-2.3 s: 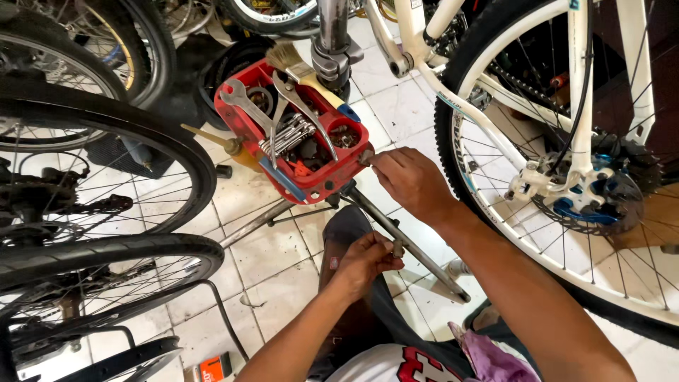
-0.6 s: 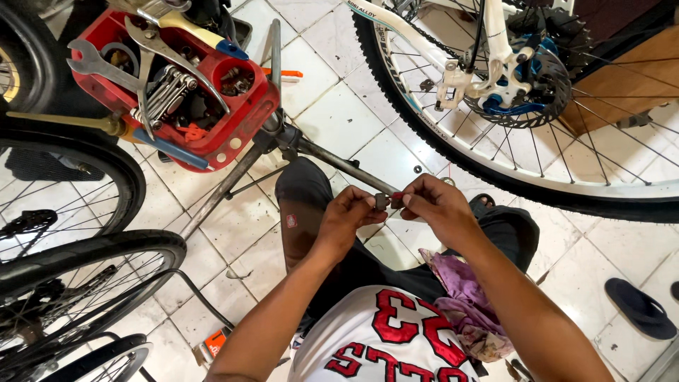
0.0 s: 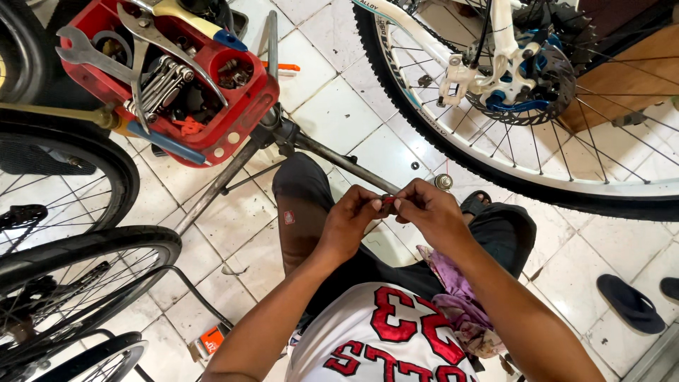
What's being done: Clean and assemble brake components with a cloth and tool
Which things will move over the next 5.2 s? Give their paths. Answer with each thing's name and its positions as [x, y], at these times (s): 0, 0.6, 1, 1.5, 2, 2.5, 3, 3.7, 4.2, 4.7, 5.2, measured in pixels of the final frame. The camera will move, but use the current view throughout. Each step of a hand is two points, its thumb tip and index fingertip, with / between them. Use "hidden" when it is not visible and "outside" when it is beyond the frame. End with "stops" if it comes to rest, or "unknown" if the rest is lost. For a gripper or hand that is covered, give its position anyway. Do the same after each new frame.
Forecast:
red-backed disc brake pad: [389, 201] [395, 199] [414, 199] [429, 200] [427, 202] [416, 205] [415, 202] [418, 211] [423, 209] [461, 193] [436, 191]
left hand: [376, 202]/[379, 201] [388, 208]/[386, 195] [402, 205]/[406, 191] [419, 207]/[419, 195] [423, 213]/[423, 196] [412, 208]/[409, 199] [407, 201]/[406, 197] [410, 213]/[409, 207] [417, 215]/[414, 212] [430, 123]/[426, 110] [432, 199]/[433, 182]
right hand: [398, 204]/[396, 203] [400, 200]/[401, 201] [419, 204]/[420, 203] [433, 207]/[438, 206] [433, 209]/[440, 201] [421, 210]/[425, 200] [418, 212]/[425, 198] [418, 219]/[429, 203] [425, 215]/[430, 208] [468, 195]/[471, 184] [448, 198]/[447, 189]

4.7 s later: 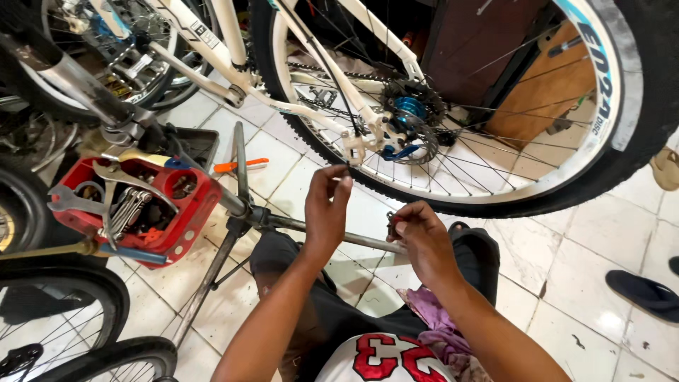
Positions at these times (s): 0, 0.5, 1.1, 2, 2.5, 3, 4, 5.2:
red-backed disc brake pad: [393, 226] [373, 230] [370, 215] [293, 210] [335, 217] [396, 213] [366, 181] [362, 177]
white brake caliper: [354, 149] [354, 149] [354, 149] [354, 149] [354, 149] [346, 148] [348, 168] [352, 165]
left hand: [344, 179]/[341, 170] [373, 238]/[371, 223] [365, 221]/[363, 206] [285, 213]/[288, 197] [331, 224]/[329, 208] [366, 153]/[333, 137] [345, 176]/[352, 167] [352, 173]/[349, 160]
right hand: [398, 226]/[399, 216] [382, 233]/[380, 225] [379, 214]/[375, 206] [295, 209]/[292, 199] [340, 223]/[338, 212] [405, 215]/[405, 208] [375, 181]/[376, 173] [369, 177]/[367, 167]

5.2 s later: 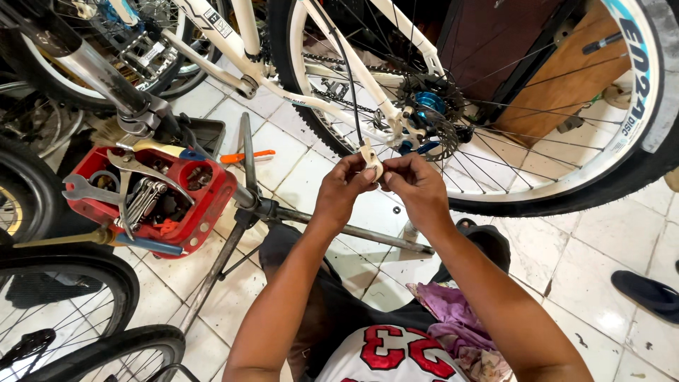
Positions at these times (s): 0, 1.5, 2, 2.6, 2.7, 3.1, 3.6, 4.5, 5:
red-backed disc brake pad: [382, 175] hidden hidden [371, 188] [371, 188] [370, 188] [368, 185] [369, 185] [377, 179]
left hand: [373, 171]/[368, 158] [379, 176]/[353, 162] [370, 178]/[367, 167] [359, 166]/[365, 166] [360, 166]/[364, 166] [359, 168]/[369, 165] [354, 172]/[371, 164] [361, 171]/[371, 166] [365, 171]/[376, 159]
right hand: [389, 175]/[387, 165] [372, 172]/[375, 163] [385, 182]/[390, 179] [381, 183]/[384, 176] [381, 184]/[384, 179] [374, 192]/[383, 179] [371, 190]/[376, 176] [375, 185]/[375, 179] [385, 183]/[391, 167]

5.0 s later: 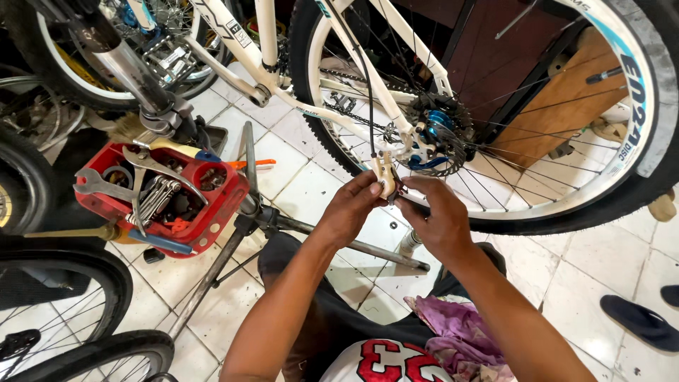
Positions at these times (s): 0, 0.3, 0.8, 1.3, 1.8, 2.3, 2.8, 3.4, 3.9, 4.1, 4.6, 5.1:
left hand: [380, 185]/[389, 174] [380, 183]/[389, 169] [390, 175]/[389, 163] [394, 167]/[383, 160] [387, 164]/[383, 148] [390, 172]/[382, 155] [393, 179]/[383, 156] [394, 181]/[384, 156] [394, 178]/[384, 157] [392, 181]/[387, 163] [385, 164]/[393, 168] [380, 162]/[390, 172]
right hand: [401, 198]/[408, 183] [398, 198]/[410, 182] [401, 189]/[407, 183] [401, 188]/[402, 186] [400, 185]/[402, 184] [404, 182]/[405, 182] [402, 185]/[401, 184] [410, 183]/[406, 180] [406, 183]/[403, 178] [407, 186]/[404, 182] [402, 181]/[402, 176] [393, 178]/[393, 177]

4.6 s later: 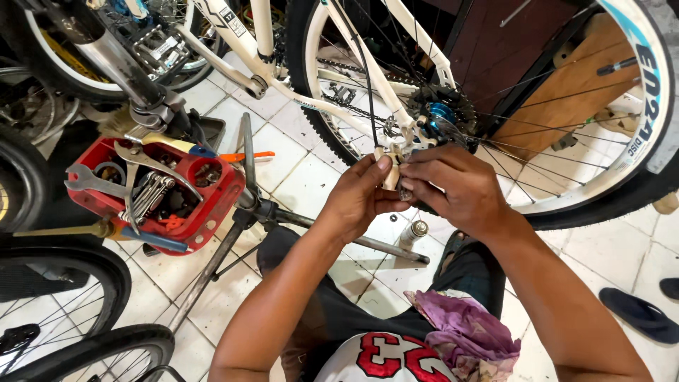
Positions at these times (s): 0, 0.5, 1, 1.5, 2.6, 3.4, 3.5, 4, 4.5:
purple cloth: [467, 334] [467, 334] [467, 334] [467, 334] [467, 334] [467, 334] [467, 334] [467, 334] [452, 326]
left hand: [386, 159]/[394, 162] [380, 157]/[391, 167] [385, 165]/[389, 171] [382, 165]/[389, 167] [378, 175]/[387, 162] [375, 175]/[385, 162] [377, 174]/[385, 160] [377, 174]/[384, 160] [367, 167]/[372, 156]
right hand: [402, 178]/[403, 172] [394, 175]/[394, 173] [399, 183]/[401, 175] [399, 185]/[394, 172] [403, 187]/[403, 172] [403, 184]/[401, 172] [400, 187]/[402, 173] [396, 188]/[401, 170] [447, 337]/[441, 320]

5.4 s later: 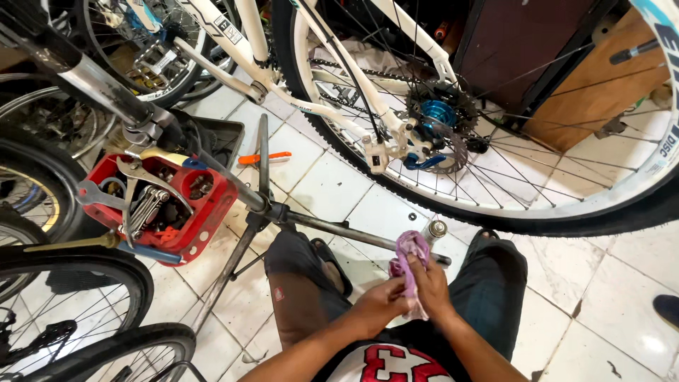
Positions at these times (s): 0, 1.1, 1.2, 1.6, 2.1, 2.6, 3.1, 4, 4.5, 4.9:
white brake caliper: [376, 155] [361, 173] [367, 169] [377, 158] stops
purple cloth: [411, 271] [401, 265] [420, 291] [425, 305] [430, 319] [449, 330] [452, 313] [424, 295] [414, 297] [423, 286]
left hand: [412, 300]/[418, 283] [365, 193]/[349, 168] [372, 193]/[355, 166] [355, 210]/[349, 184] [213, 193]/[192, 195] [198, 186]/[192, 192] [342, 261]/[341, 258] [375, 245]/[378, 250] [405, 267]/[404, 264] [382, 250]/[391, 255]
right hand: [412, 257]/[404, 258] [403, 254]/[414, 248] [419, 274]/[431, 269] unknown

